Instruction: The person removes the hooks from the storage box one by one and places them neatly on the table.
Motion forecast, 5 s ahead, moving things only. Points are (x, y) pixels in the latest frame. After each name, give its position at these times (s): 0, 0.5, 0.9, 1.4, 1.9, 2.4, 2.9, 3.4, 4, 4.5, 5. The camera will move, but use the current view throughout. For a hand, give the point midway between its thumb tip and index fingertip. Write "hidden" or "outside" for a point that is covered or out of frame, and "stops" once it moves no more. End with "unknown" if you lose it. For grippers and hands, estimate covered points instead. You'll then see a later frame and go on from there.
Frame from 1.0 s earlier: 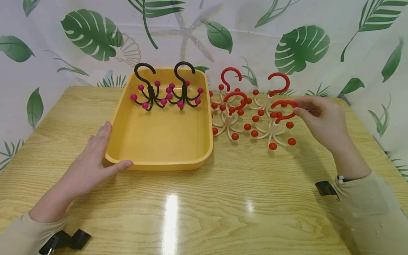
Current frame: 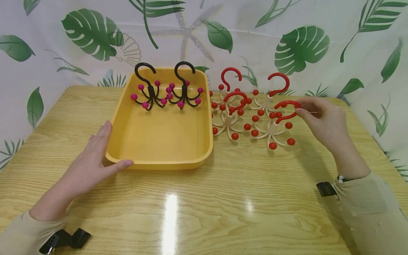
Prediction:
right hand: (295, 107) (295, 107) (292, 91) (243, 82) (201, 79) (175, 68) (167, 70) (163, 74) (160, 82) (157, 81) (158, 77)

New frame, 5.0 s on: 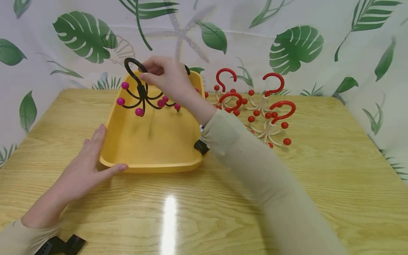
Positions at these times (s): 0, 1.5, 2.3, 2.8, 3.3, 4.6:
black multi-prong hook with pink ball tips: (141, 89) (227, 128) (238, 143) (234, 149) stops
right hand: (152, 79) (247, 121) (253, 135) (246, 140) (244, 142) (249, 137)

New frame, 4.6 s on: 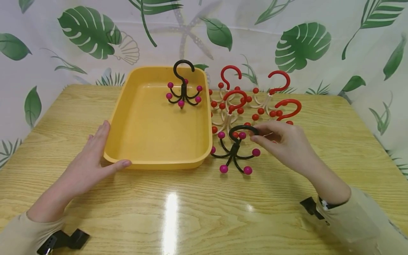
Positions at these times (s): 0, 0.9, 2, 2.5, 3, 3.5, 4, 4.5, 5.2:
black multi-prong hook with pink ball tips: (184, 87) (184, 87) (184, 87) (184, 87) (184, 87) (184, 87) (185, 87) (180, 71) (196, 52)
right hand: (254, 136) (255, 110) (214, 36) (200, 46) (195, 62) (194, 72) (195, 69) (195, 52) (226, 25)

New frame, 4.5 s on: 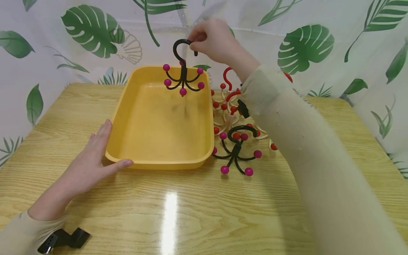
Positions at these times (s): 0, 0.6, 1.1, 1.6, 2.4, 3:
black multi-prong hook with pink ball tips: (184, 71) (201, 54) (255, 90) (303, 122) (294, 153) hidden
right hand: (198, 52) (230, 26) unknown

